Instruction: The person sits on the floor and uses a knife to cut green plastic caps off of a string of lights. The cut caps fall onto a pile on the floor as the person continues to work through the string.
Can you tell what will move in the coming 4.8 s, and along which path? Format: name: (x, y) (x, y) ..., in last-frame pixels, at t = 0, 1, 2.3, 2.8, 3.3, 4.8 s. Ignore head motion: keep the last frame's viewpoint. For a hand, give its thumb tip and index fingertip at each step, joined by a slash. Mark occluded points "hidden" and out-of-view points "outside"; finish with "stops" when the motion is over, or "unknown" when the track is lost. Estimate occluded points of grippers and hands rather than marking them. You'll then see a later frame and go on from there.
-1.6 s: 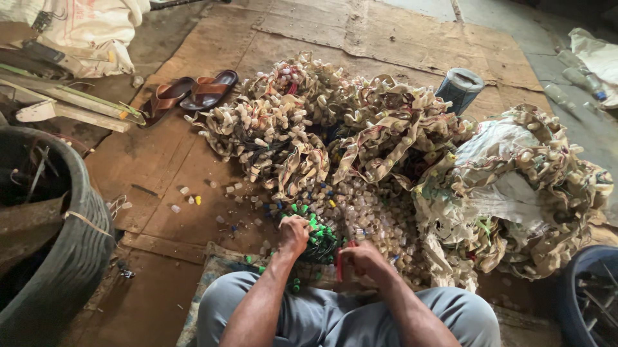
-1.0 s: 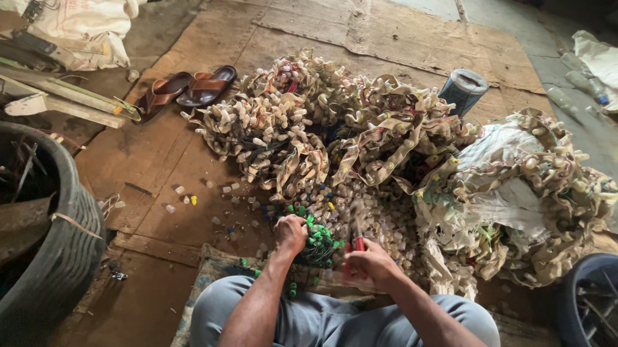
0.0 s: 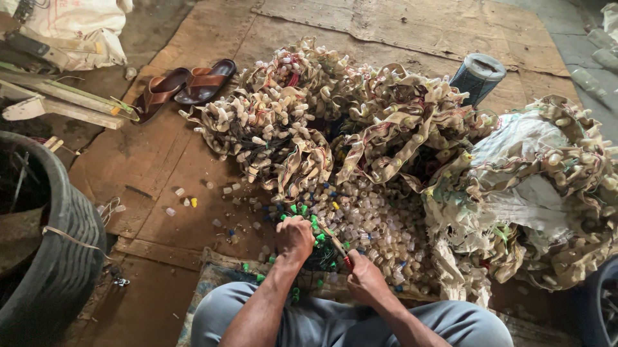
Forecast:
red-handled cutting pliers: (343, 254) (346, 251) (341, 254) (360, 247) (339, 261) (347, 265)
left hand: (310, 229)/(308, 228) (314, 231)/(307, 215) (312, 231)/(311, 227) (307, 225)/(302, 210) (307, 228)/(306, 223) (312, 228)/(312, 226)
right hand: (353, 269)/(351, 262) (343, 259)/(343, 265) (339, 268)/(351, 267) (350, 250)/(353, 259) (336, 270)/(341, 275) (354, 274)/(358, 265)

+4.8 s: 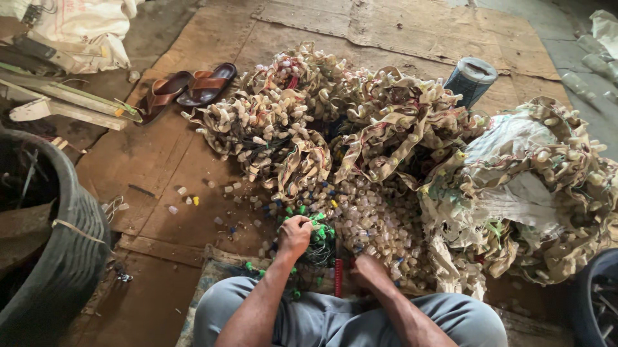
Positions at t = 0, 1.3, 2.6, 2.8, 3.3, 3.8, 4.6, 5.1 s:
red-handled cutting pliers: (343, 258) (346, 259) (350, 243) (344, 253) (330, 261) (331, 257) (357, 236) (356, 241)
left hand: (309, 222)/(309, 221) (323, 228)/(319, 232) (304, 217)/(303, 219) (304, 218)/(304, 217) (307, 218)/(306, 217) (310, 221)/(308, 219) (296, 211)/(296, 209) (307, 231)/(307, 228)
right hand: (350, 267)/(354, 259) (350, 241)/(354, 242) (352, 266)/(343, 256) (353, 276)/(343, 262) (334, 285)/(326, 274) (334, 282)/(328, 272) (349, 241)/(351, 248) (348, 247)/(353, 257)

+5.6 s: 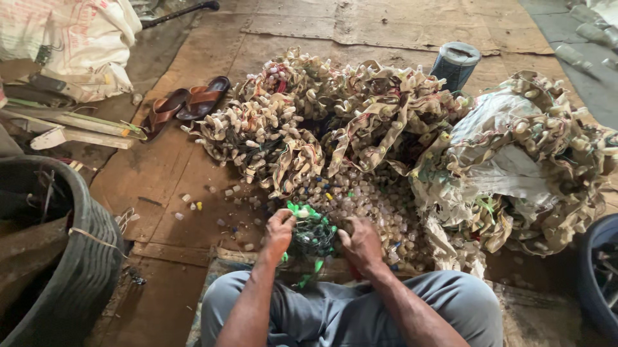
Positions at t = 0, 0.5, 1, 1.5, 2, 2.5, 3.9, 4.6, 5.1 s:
red-handled cutting pliers: (355, 270) (355, 270) (355, 270) (355, 270) (355, 270) (355, 270) (338, 250) (324, 250) (342, 238)
left hand: (294, 218)/(293, 215) (311, 229)/(307, 210) (307, 224)/(311, 223) (309, 226)/(313, 226) (310, 227)/(314, 225) (315, 223)/(315, 215) (309, 219)/(308, 219) stops
right hand: (340, 234)/(347, 222) (320, 220)/(322, 233) (323, 219)/(321, 213) (323, 220)/(322, 217) (326, 216)/(324, 215) (327, 217)/(325, 220) (349, 269)/(351, 265) (337, 265)/(337, 248) (342, 242)/(348, 248)

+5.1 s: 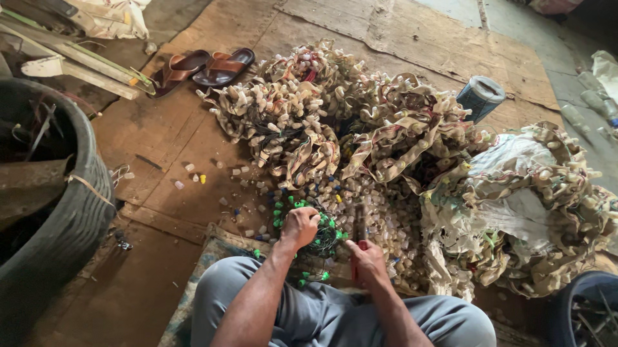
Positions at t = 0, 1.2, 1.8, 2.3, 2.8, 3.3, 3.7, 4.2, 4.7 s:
red-handled cutting pliers: (361, 241) (360, 266) (360, 266) (360, 266) (360, 266) (360, 266) (360, 266) (357, 244) (342, 248)
left hand: (318, 215)/(317, 214) (316, 225)/(319, 222) (321, 230)/(323, 228) (322, 229)/(323, 230) (326, 229)/(324, 227) (323, 230)/(323, 220) (326, 225)/(323, 224) (319, 214)/(317, 213) (316, 210)/(313, 213)
right hand: (346, 243)/(349, 250) (329, 230)/(325, 229) (338, 232)/(335, 226) (346, 232)/(345, 223) (359, 222)/(361, 215) (343, 224)/(339, 231) (348, 238)/(351, 243) (341, 254)/(343, 254) (339, 265)/(337, 256)

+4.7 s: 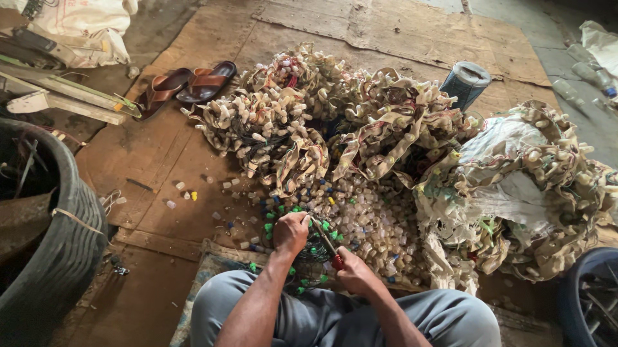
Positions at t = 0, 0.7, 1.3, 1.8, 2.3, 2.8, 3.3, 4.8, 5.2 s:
red-handled cutting pliers: (332, 253) (330, 247) (345, 244) (345, 250) (348, 269) stops
left hand: (309, 215)/(307, 218) (311, 218)/(311, 215) (296, 206)/(294, 204) (299, 220)/(298, 217) (304, 211)/(304, 207) (317, 231)/(322, 224) (327, 240)/(331, 232) (329, 237)/(326, 240) (330, 238)/(327, 240)
right hand: (338, 269)/(335, 260) (322, 257)/(328, 259) (332, 250)/(336, 254) (340, 258)/(345, 256) (340, 239)/(348, 227) (342, 229)/(341, 237) (344, 228)/(339, 238) (343, 233)/(340, 230) (345, 229)/(342, 228)

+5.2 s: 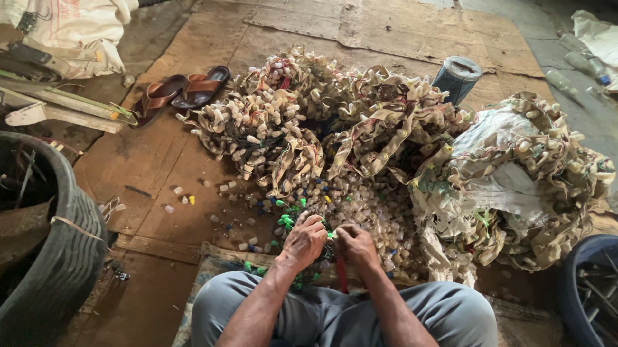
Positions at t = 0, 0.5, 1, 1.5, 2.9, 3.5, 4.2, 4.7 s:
red-handled cutting pliers: (341, 267) (341, 267) (341, 267) (336, 258) (326, 243) (323, 241) (340, 249) (337, 272)
left hand: (324, 238)/(322, 239) (318, 234)/(315, 230) (320, 231)/(322, 228) (312, 222)/(312, 218) (304, 215)/(303, 211) (303, 215)/(302, 211) (302, 215)/(293, 219) (298, 231)/(297, 222)
right hand: (340, 229)/(337, 227) (340, 228)/(335, 230) (344, 232)/(344, 229) (345, 260)/(348, 265) (326, 258)/(332, 260) (318, 254)/(326, 258) (334, 255)/(339, 262) (312, 232)/(312, 220)

